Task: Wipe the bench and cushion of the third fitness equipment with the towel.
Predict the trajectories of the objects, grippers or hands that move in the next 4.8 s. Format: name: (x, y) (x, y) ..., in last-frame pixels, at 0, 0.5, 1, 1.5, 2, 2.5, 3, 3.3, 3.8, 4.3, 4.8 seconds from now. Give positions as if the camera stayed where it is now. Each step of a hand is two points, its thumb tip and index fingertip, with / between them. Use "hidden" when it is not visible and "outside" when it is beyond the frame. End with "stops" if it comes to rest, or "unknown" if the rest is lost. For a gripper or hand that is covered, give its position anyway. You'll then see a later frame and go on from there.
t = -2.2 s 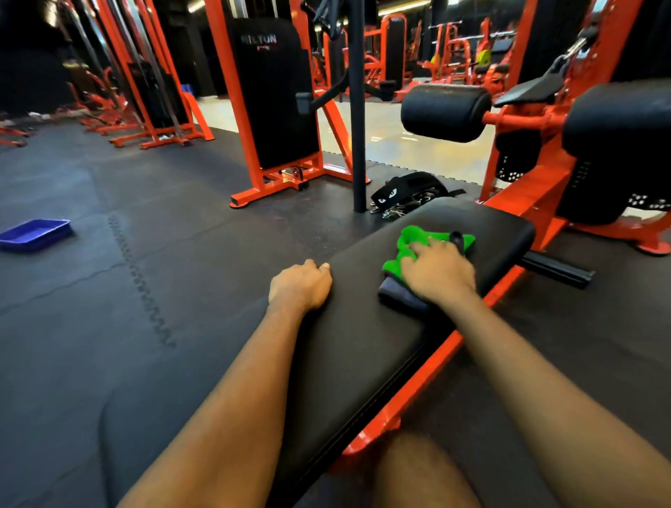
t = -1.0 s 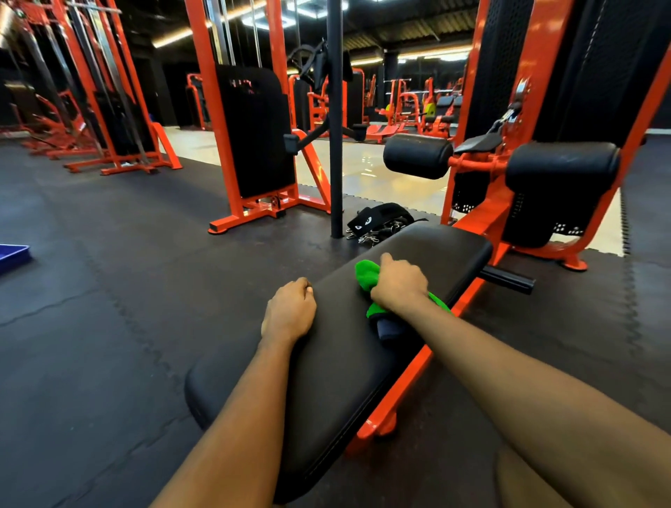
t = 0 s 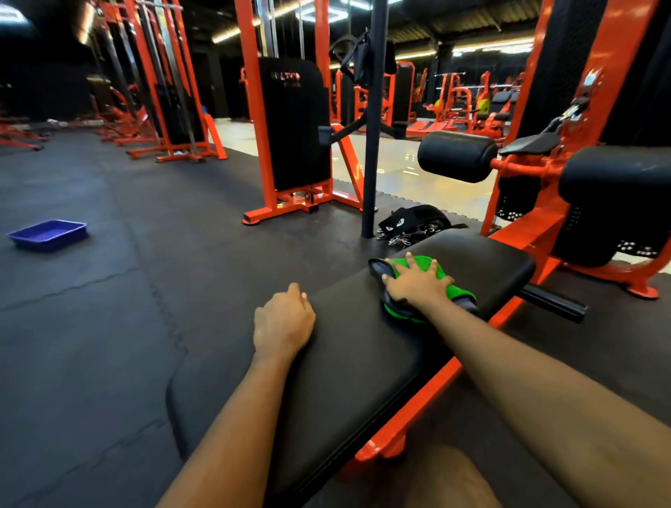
green and grey towel: (419, 288) (418, 296) (386, 304) (272, 413) (264, 481) (384, 389) (382, 398) (453, 337) (442, 346) (502, 294) (521, 273)
left hand: (301, 293)/(298, 304) (256, 323)/(245, 332) (207, 340)/(205, 360) (151, 343)/(182, 362) (194, 315)/(217, 346) (214, 329)/(203, 343) (275, 312)/(261, 320) (281, 309)/(270, 318) (345, 280)/(328, 287) (410, 247)/(387, 259) (410, 246)/(390, 260)
right hand: (383, 276)/(391, 263) (384, 285)/(382, 268) (352, 297)/(347, 277) (210, 406)/(205, 364) outside/(188, 488) (363, 372)/(370, 347) (365, 378)/(384, 347) (440, 317)/(461, 301) (439, 324)/(471, 306) (511, 270)/(535, 264) (512, 255)/(528, 247)

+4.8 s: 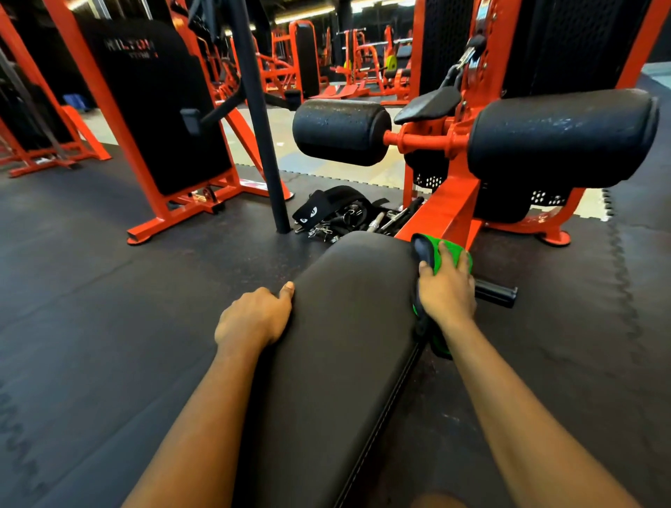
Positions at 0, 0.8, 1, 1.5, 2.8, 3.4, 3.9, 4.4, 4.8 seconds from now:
green and grey towel: (439, 283) (424, 254) (430, 249) (351, 244) (285, 291) (267, 310) (279, 313) (174, 396) (76, 486)
left hand: (287, 281)/(270, 300) (286, 279)/(272, 301) (285, 279)/(271, 301) (274, 282)/(269, 299) (188, 351)/(188, 369) (123, 403)/(124, 415) (8, 488)/outside outside outside
right hand: (425, 262)/(443, 245) (390, 238)/(392, 231) (388, 228)/(398, 228) (312, 249)/(324, 249) (233, 317)/(246, 307) (187, 347)/(214, 331) (206, 332)/(230, 317) (53, 459)/(97, 421) outside

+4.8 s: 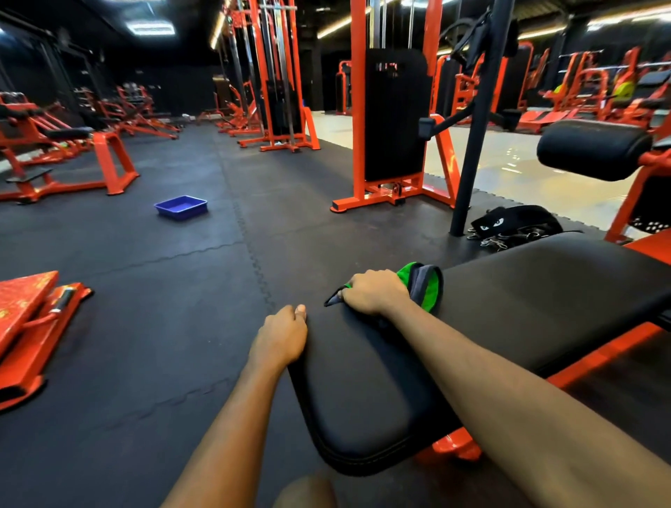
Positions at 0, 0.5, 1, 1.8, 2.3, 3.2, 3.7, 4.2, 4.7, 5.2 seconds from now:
green and grey towel: (404, 290) (361, 336) (328, 356) (346, 435) (340, 427) (548, 278) outside outside outside outside
left hand: (300, 306)/(296, 326) (306, 266)/(303, 279) (325, 325)/(311, 309) (342, 419)/(340, 374) (310, 371)/(295, 358) (574, 249)/(563, 202) outside outside outside outside
right hand: (344, 292)/(355, 293) (379, 251)/(381, 260) (393, 285)/(395, 289) (394, 282)/(397, 284) (395, 282)/(397, 284) (574, 235)/(567, 227) outside outside outside outside

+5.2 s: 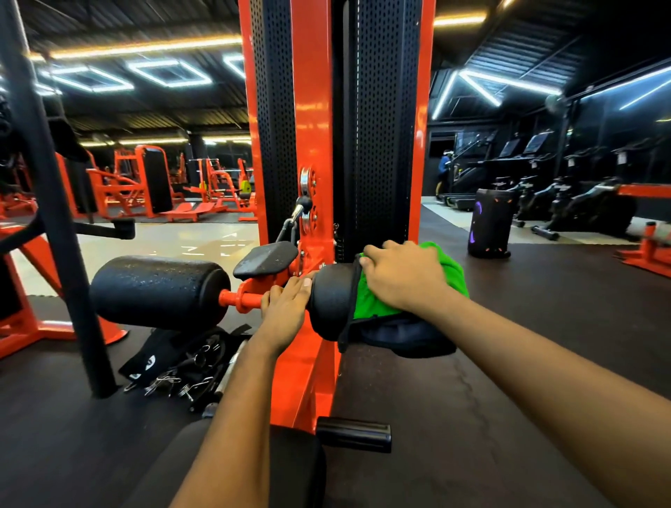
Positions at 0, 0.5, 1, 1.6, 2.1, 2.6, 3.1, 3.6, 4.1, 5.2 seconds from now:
green and grey towel: (404, 299) (407, 298) (364, 290) (396, 286) (423, 304) (381, 295) (365, 286) (392, 295) (397, 299) (390, 285)
left hand: (302, 287)/(313, 273) (301, 279)/(317, 277) (304, 287)/(314, 277) (304, 296)/(312, 278) (304, 295)/(311, 284) (306, 290)/(311, 288) (306, 287)/(312, 291) (305, 285)/(312, 295) (307, 296)/(307, 287) (302, 282)/(310, 289)
right hand: (364, 258)/(371, 262) (363, 273)/(363, 260) (320, 256)/(325, 259) (358, 251)/(368, 258) (377, 280)/(374, 261) (330, 269)/(335, 260) (323, 253)/(336, 253) (345, 253)/(350, 250) (349, 285)/(342, 264) (357, 249)/(366, 257)

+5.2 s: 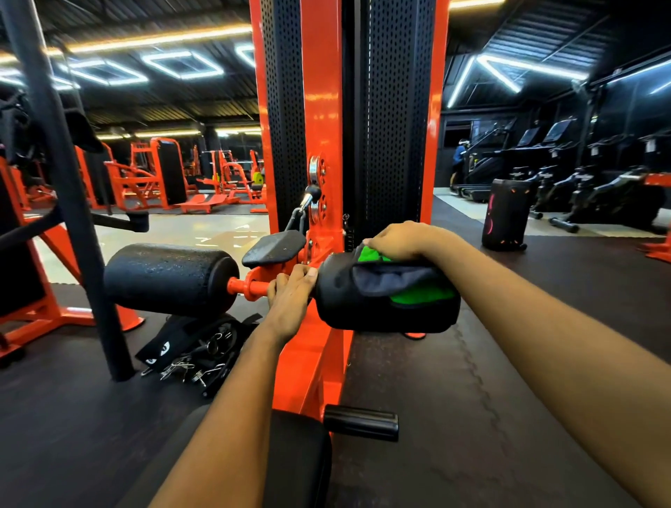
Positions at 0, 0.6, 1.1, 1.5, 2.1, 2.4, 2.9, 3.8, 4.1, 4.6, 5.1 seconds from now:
green and grey towel: (398, 274) (365, 275) (399, 276) (423, 293) (403, 285) (418, 283) (472, 216) (385, 264) (404, 290) (380, 268) (372, 280)
left hand: (309, 271)/(318, 278) (315, 289)/(329, 268) (312, 274)/(323, 285) (313, 276)/(321, 282) (314, 273)/(320, 281) (312, 273)/(321, 279) (311, 271)/(317, 271) (314, 284)/(320, 278) (314, 281)/(318, 271) (315, 285)/(321, 274) (315, 277)/(324, 276)
right hand: (365, 238)/(375, 246) (315, 244)/(330, 247) (356, 243)/(367, 247) (381, 255)/(384, 246) (352, 263)/(351, 244) (373, 239)/(403, 222) (445, 173)/(466, 137) (335, 243)/(366, 252) (353, 286)/(363, 247) (342, 243)/(357, 245) (328, 253)/(345, 250)

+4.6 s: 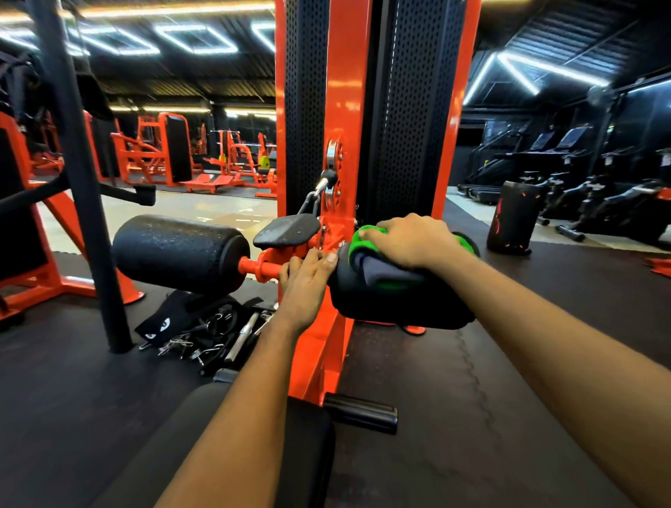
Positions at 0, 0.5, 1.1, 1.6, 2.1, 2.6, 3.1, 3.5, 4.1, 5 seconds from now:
green and grey towel: (398, 259) (389, 271) (403, 267) (410, 263) (406, 257) (403, 265) (406, 262) (399, 259) (394, 267) (396, 261)
left hand: (329, 271)/(335, 260) (330, 263)/(338, 262) (328, 256)/(333, 268) (327, 266)/(331, 258) (327, 256)/(335, 254) (324, 273)/(327, 267) (331, 245)/(336, 254) (336, 249)/(343, 247) (340, 262)/(350, 245) (341, 260)/(348, 247)
right hand: (362, 229)/(375, 233) (347, 238)/(363, 238) (376, 231)/(388, 235) (380, 229)/(391, 236) (366, 230)/(379, 236) (375, 226)/(383, 233) (378, 228)/(392, 234) (361, 248)/(377, 232) (375, 249)/(392, 241) (365, 234)/(377, 234)

